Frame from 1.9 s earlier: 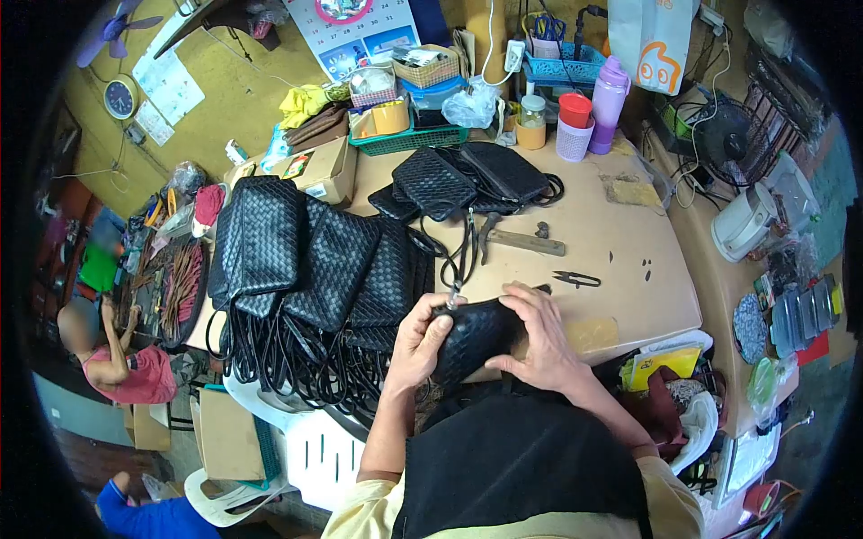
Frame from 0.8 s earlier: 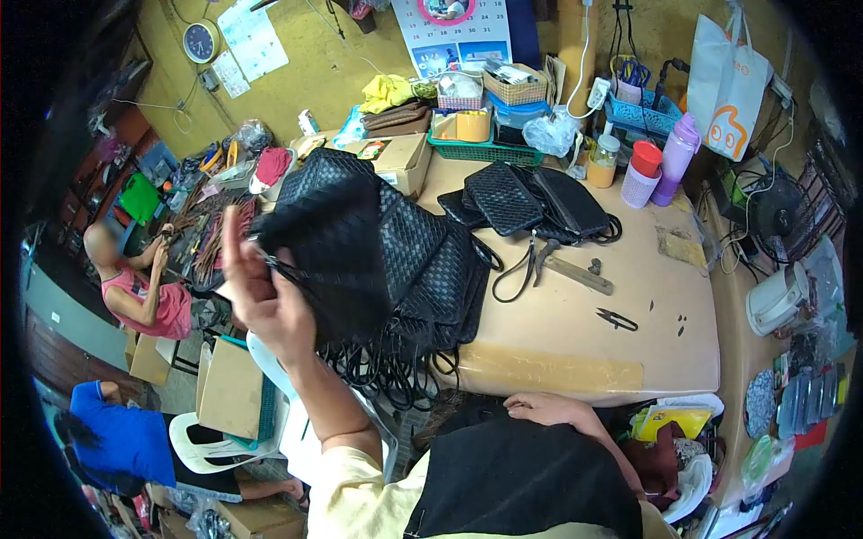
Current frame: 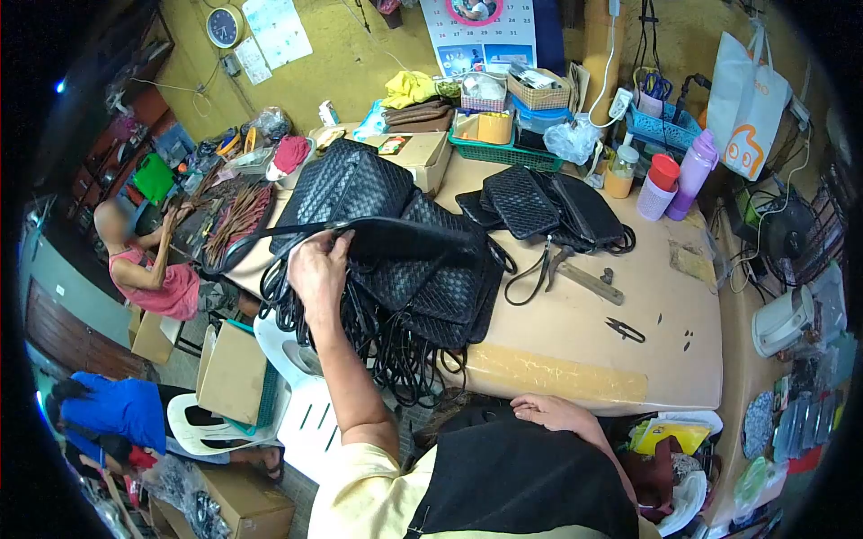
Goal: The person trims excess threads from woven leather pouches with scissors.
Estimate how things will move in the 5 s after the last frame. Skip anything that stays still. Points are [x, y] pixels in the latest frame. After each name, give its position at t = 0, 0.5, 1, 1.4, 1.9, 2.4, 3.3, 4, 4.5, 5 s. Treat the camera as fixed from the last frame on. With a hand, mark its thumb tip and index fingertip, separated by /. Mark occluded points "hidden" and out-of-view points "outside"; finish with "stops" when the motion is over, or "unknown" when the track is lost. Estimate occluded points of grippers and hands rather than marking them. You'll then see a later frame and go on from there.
black woven leather pouch with wrist strap: [402, 243] [350, 206] [355, 211] stops
black woven leather pouch with wrist strap: [522, 201] [522, 201] [522, 201] [522, 201] [522, 201] [547, 198] [564, 336] [588, 339] [583, 343] [576, 355]
small black thread snips: [626, 330] [626, 330] [626, 330] [626, 330] [626, 330] [644, 334] [638, 354] [608, 337] [600, 347] [615, 344]
left hand: [346, 230]/[329, 242] [314, 237]/[322, 253] [327, 237]/[303, 203] [331, 237]/[309, 225] [518, 272]/[519, 247] [525, 192]/[525, 181] [511, 315]/[512, 295] [601, 340]/[597, 317] [574, 307]/[572, 311] [569, 332]/[571, 320]
right hand: [518, 414]/[515, 407] [517, 414]/[515, 406] [519, 413]/[516, 406] [539, 418]/[538, 414] [631, 348]/[640, 337] [637, 333]/[642, 330] [614, 344]/[622, 333] [597, 343]/[607, 322] [580, 352]/[592, 329] [589, 337]/[591, 333]

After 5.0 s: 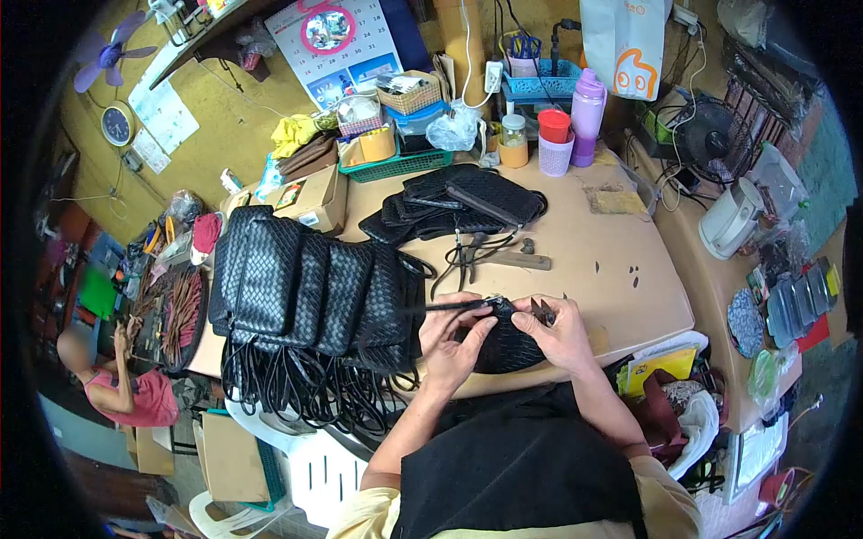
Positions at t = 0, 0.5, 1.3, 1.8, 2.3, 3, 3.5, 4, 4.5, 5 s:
black woven leather pouch with wrist strap: [503, 340] [502, 355] [489, 362] [506, 380] [512, 398] [512, 338] [502, 327] [499, 327] [500, 323] [488, 331]
small black thread snips: [542, 314] [544, 324] [518, 315] [523, 314] [538, 370] [557, 317] [549, 315] [534, 306] [530, 302] [489, 313]
left hand: [489, 320]/[485, 307] [471, 307]/[474, 300] [477, 319]/[469, 321] [481, 326]/[473, 323] [505, 374]/[502, 363] [494, 325]/[452, 300] [474, 325]/[475, 294] [464, 313]/[464, 311] [465, 314]/[464, 308] [459, 311]/[458, 311]
right hand: [511, 317]/[514, 312] [506, 340]/[505, 330] [498, 328]/[495, 321] [512, 319]/[518, 304] [523, 383]/[527, 366] [528, 324]/[531, 314] [521, 322]/[523, 308] [511, 313]/[509, 303] [511, 305]/[515, 292] [498, 329]/[495, 302]

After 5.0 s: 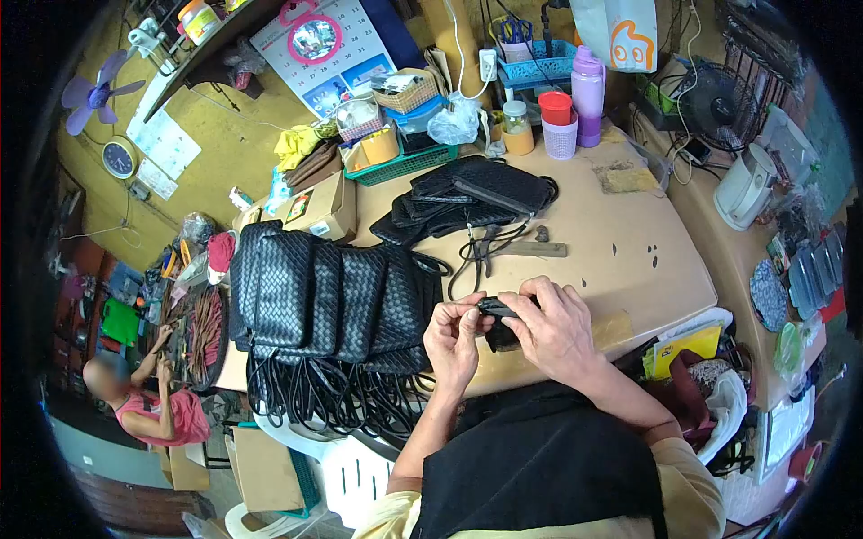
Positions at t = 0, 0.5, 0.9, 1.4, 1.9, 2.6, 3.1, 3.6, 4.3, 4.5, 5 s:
black woven leather pouch with wrist strap: [504, 327] [504, 329] [517, 320] [485, 304] [493, 329] [525, 325] [517, 328] stops
small black thread snips: [503, 310] [497, 309] [530, 316] [538, 280] [538, 298] [579, 282] [579, 306] [556, 299] [581, 276] [584, 275] [560, 303]
left hand: [473, 309]/[473, 309] [484, 321]/[482, 322] [482, 325]/[478, 332] [495, 330]/[488, 312] [500, 313]/[489, 289] [533, 320]/[519, 307] [543, 345]/[517, 298] unknown
right hand: [513, 325]/[508, 297] [510, 317]/[506, 298] [519, 321]/[515, 291] [528, 282]/[523, 292] [508, 312]/[505, 289] [574, 289]/[582, 271] [577, 321]/[583, 304] [547, 307]/[555, 294] [565, 278]/[574, 283] [567, 280]/[574, 283] [550, 307]/[562, 305]

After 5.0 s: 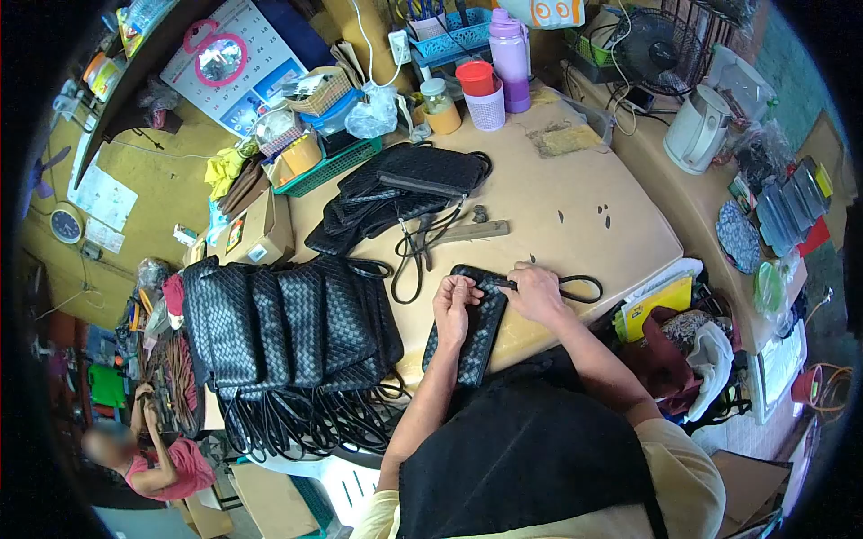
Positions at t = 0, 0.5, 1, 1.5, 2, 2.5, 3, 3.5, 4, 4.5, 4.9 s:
small black thread snips: [510, 284] [537, 267] [510, 269] [513, 274] [545, 258] [524, 274] [522, 294] [511, 290] [508, 292] [508, 298] [508, 302]
left hand: [460, 279]/[471, 283] [454, 278]/[459, 275] [479, 289]/[475, 284] [509, 311]/[492, 278] [498, 305]/[490, 299] [501, 305]/[496, 302] [508, 310]/[492, 290] [469, 309]/[478, 291] [469, 309]/[479, 292] [495, 315]/[478, 278] [463, 306]/[481, 269]
right hand: [499, 291]/[513, 285] [534, 269]/[539, 267] [508, 274]/[516, 271] [511, 280]/[520, 276] [530, 262]/[537, 266] [520, 281]/[527, 272] [507, 302]/[509, 299] [500, 298]/[506, 284] [492, 293]/[496, 285] [528, 287]/[527, 286] [493, 309]/[503, 279]

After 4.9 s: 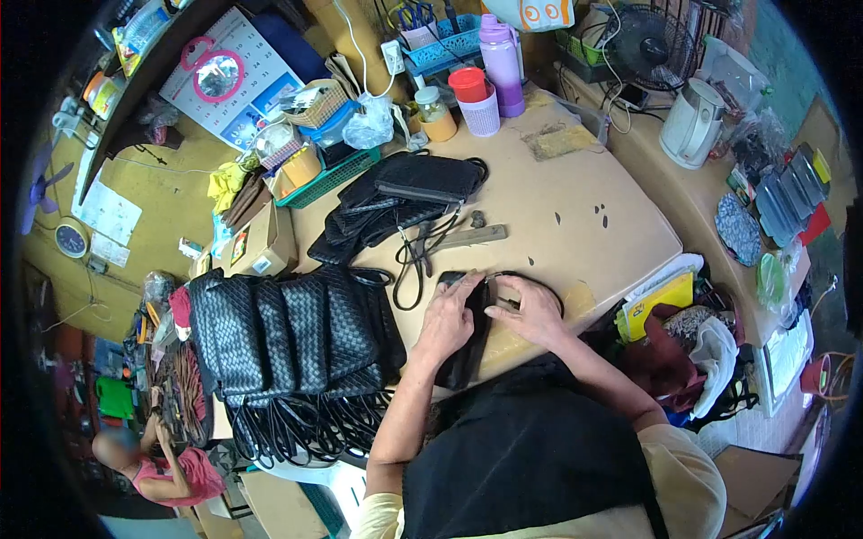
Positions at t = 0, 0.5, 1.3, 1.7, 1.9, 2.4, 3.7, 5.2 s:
black woven leather pouch with wrist strap: [462, 329] [463, 335] [433, 332] [447, 342] [445, 343] [435, 333] [447, 330] [465, 326]
small black thread snips: [507, 305] [521, 268] [482, 294] [466, 360] [464, 364] [480, 312] [487, 305] [489, 340]
left hand: [463, 311]/[478, 273] [453, 334]/[475, 316] [427, 324]/[438, 296] [454, 315]/[449, 303] [453, 318]/[452, 307] [454, 327]/[435, 312] [459, 326]/[435, 311] [487, 334]/[480, 305]
right hand: [492, 313]/[501, 283] [498, 275]/[496, 245] [478, 300]/[479, 287] [473, 342]/[464, 339] [469, 350]/[460, 343] [471, 323]/[474, 301] [465, 309]/[466, 301] [476, 354]/[486, 345]

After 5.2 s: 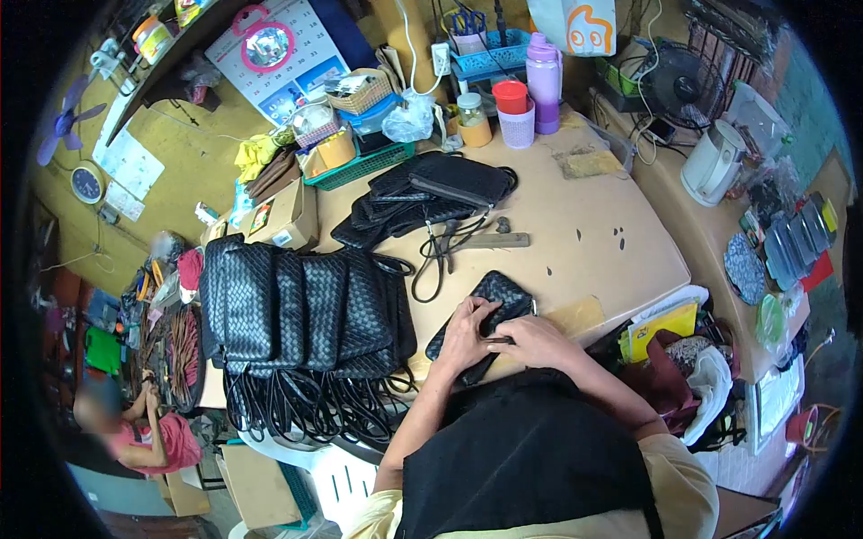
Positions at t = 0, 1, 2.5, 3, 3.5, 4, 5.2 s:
black woven leather pouch with wrist strap: [481, 323] [479, 325] [485, 364] [487, 357] [481, 354] [481, 359] [493, 345]
small black thread snips: [503, 340] [523, 296] [517, 285] [505, 284] [509, 285] [504, 319] [506, 295]
left hand: [501, 335]/[498, 305] [510, 322]/[498, 303] [473, 322]/[478, 307] [479, 327]/[477, 312] [467, 309]/[468, 315] [480, 314]/[480, 317] [468, 305]/[470, 311]
right hand: [490, 351]/[499, 344] [514, 303]/[521, 292] [493, 301]/[499, 294] [484, 298]/[492, 293] [492, 293]/[501, 277] [510, 330]/[511, 312] [510, 305]/[517, 292]

